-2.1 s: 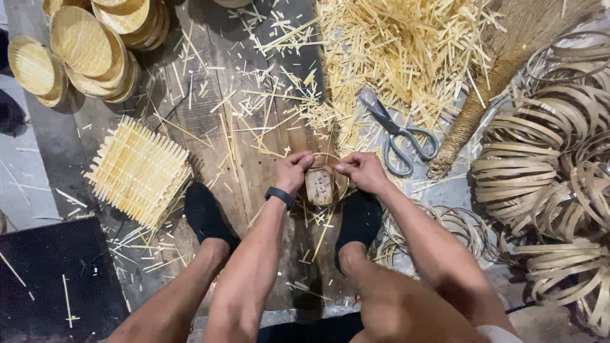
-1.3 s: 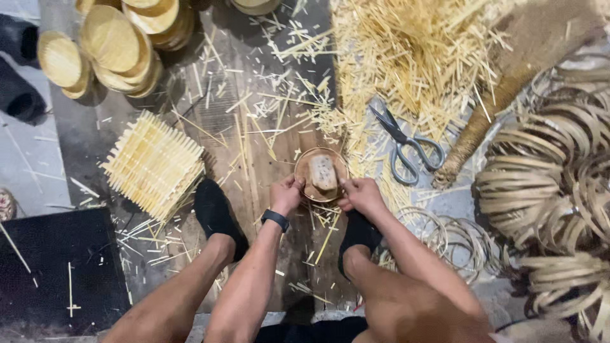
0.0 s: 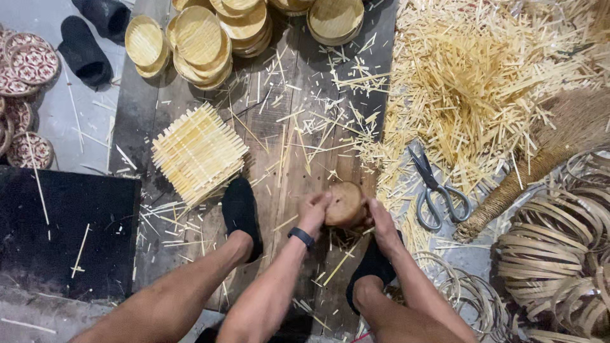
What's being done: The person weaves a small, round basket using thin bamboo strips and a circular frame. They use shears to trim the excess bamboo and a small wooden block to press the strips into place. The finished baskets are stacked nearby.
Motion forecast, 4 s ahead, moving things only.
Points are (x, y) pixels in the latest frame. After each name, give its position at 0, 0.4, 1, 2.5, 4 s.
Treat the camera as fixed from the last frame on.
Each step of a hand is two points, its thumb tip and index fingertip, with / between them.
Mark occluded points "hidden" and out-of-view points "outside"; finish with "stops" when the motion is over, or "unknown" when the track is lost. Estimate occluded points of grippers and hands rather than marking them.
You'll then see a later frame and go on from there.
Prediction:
round wooden mold with block handle: (344, 205) (336, 196) (335, 196) hidden hidden
woven bamboo mat (basket body): (199, 153) (199, 149) (207, 146) (339, 193) (339, 193)
left hand: (333, 193)/(332, 193) (229, 173)/(204, 148) (197, 170)/(192, 173) (291, 186)/(278, 174) (392, 144)/(372, 193)
right hand: (364, 206)/(360, 203) (360, 206)/(356, 212) (365, 211)/(360, 216) (428, 277)/(440, 267) (382, 191)/(387, 187)

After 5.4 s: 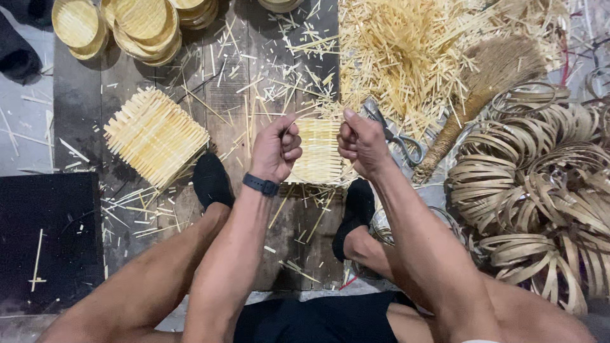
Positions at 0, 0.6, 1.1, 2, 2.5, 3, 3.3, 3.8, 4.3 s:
thin bamboo hoop: (319, 148) (305, 158) (306, 157) (307, 161) (310, 164) (309, 166) (307, 165) (311, 161) (313, 154)
left hand: (288, 116)/(287, 129) (278, 156)/(275, 153) (279, 152)/(275, 151) (281, 160)/(277, 158) (305, 133)/(306, 134) (306, 135)/(305, 140) (302, 134)/(306, 138) (311, 139)/(308, 134) (302, 166)/(309, 157)
right hand: (349, 111)/(351, 135) (332, 153)/(334, 150) (331, 155)/(335, 152) (331, 153)/(334, 157) (304, 185)/(303, 198) (324, 146)/(328, 157) (315, 144)/(326, 146) (331, 133)/(331, 148) (457, 118)/(472, 122)

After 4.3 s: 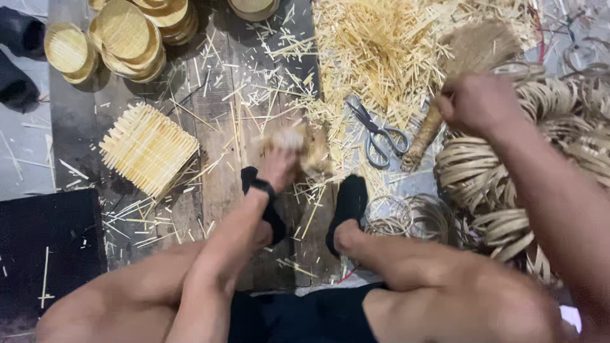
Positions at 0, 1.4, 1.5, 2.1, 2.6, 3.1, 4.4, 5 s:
round wooden mold with block handle: (291, 145) (303, 157) (303, 157) (305, 160) (300, 158) (304, 159) stops
large metal shears: (375, 131) (348, 154) stops
left hand: (294, 165)/(299, 156) (314, 165)/(296, 142) (315, 164)/(295, 142) (306, 172)/(307, 146) (315, 164)/(303, 147) (312, 171)/(314, 159) (321, 168)/(312, 144) (312, 177)/(320, 156)
right hand: (434, 103)/(450, 106) (351, 169)/(366, 156) (348, 170)/(363, 157) (359, 161)/(368, 154) (359, 158)/(369, 151) (351, 157)/(368, 148) (357, 162)/(368, 150) (363, 165)/(371, 154)

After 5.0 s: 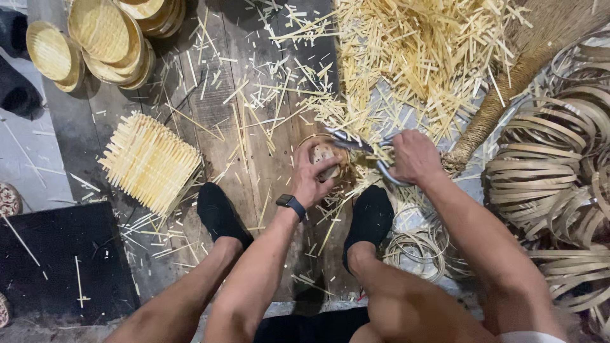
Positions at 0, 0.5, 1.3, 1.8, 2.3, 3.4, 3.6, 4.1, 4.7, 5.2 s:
round wooden mold with block handle: (324, 160) (322, 165) (332, 169) (326, 170) (325, 173) (342, 175) (327, 168) (319, 160) hidden hidden
woven bamboo mat (basket body): (323, 160) (323, 164) (332, 173) (324, 173) (323, 174) outside outside outside hidden hidden
thin bamboo hoop: (323, 160) (323, 164) (332, 173) (324, 173) (323, 174) outside outside outside hidden hidden
large metal shears: (374, 150) (411, 133) (377, 132) stops
woven bamboo mat (basket body): (150, 162) (150, 162) (150, 162) (150, 162) (150, 162) (150, 162) (150, 162) (147, 158) (298, 170) (301, 168)
left hand: (332, 179)/(340, 158) (305, 143)/(302, 136) (319, 143)/(320, 143) (297, 151)/(304, 156) (308, 181)/(315, 179) (302, 148)/(304, 161) (310, 157)/(310, 152) (196, 166)/(185, 157) (329, 205)/(329, 193) (282, 170)/(273, 167)
right hand: (392, 161)/(402, 148) (410, 155)/(440, 139) (349, 160)/(350, 166) (348, 172)/(346, 175) (344, 179)/(348, 182) (354, 181)/(342, 173) (353, 159)/(343, 166) (353, 175)/(348, 177) (341, 167)/(347, 168) (336, 170)/(339, 164)

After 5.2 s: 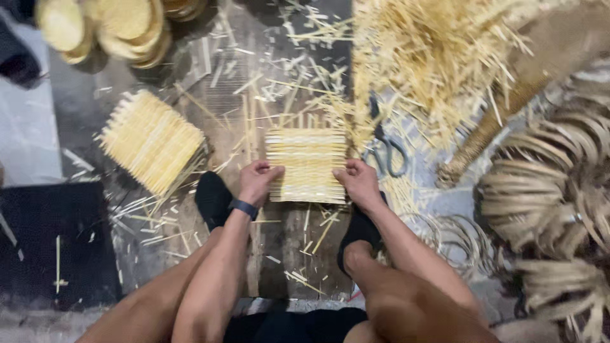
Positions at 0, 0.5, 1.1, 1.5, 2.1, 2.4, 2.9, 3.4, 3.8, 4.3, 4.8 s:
bunch of thin bamboo hoops: (452, 244) (452, 244) (444, 195) (493, 133) (463, 103) stops
thin bamboo hoop: hidden hidden hidden hidden hidden (475, 170) (475, 173) (496, 175) outside (434, 252) (335, 164)
left hand: (281, 167)/(273, 164) (241, 162)/(227, 154) (224, 160)/(216, 154) (224, 163)/(215, 157) (221, 163)/(213, 157) (222, 156)/(213, 149) (264, 142)/(251, 129) (429, 179)/(416, 118) (418, 111)/(431, 121) (435, 114)/(424, 186) (296, 132)/(323, 143)
right hand: (335, 172)/(338, 167) (404, 259)/(444, 233) (438, 181)/(458, 179) (525, 129)/(560, 136) (402, 208)/(412, 209) (458, 186)/(453, 186) (484, 180)/(492, 168) (546, 157)/(535, 138) outside (445, 199)/(445, 190) (358, 141)/(362, 127)

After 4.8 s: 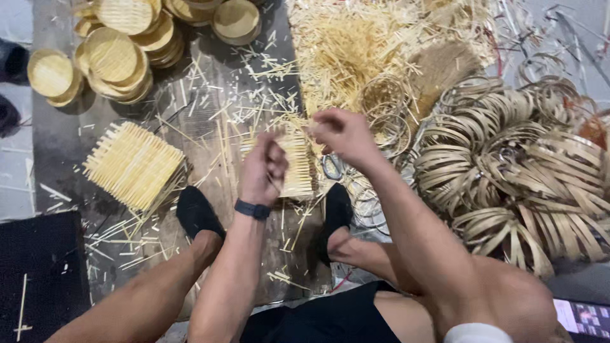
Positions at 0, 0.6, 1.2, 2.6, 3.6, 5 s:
thin bamboo hoop: (297, 152) (291, 172) (292, 176) (281, 174) (281, 176) (283, 179)
left hand: (264, 131)/(285, 138) (272, 140)/(269, 154) (268, 148)/(266, 162) (256, 172)/(253, 173) (260, 173)/(252, 174) (278, 150)/(275, 156)
right hand: (311, 129)/(313, 122) (305, 137)/(322, 159) (309, 139)/(319, 156) (303, 165)/(305, 163) (302, 170)/(306, 167) (296, 158)/(303, 167)

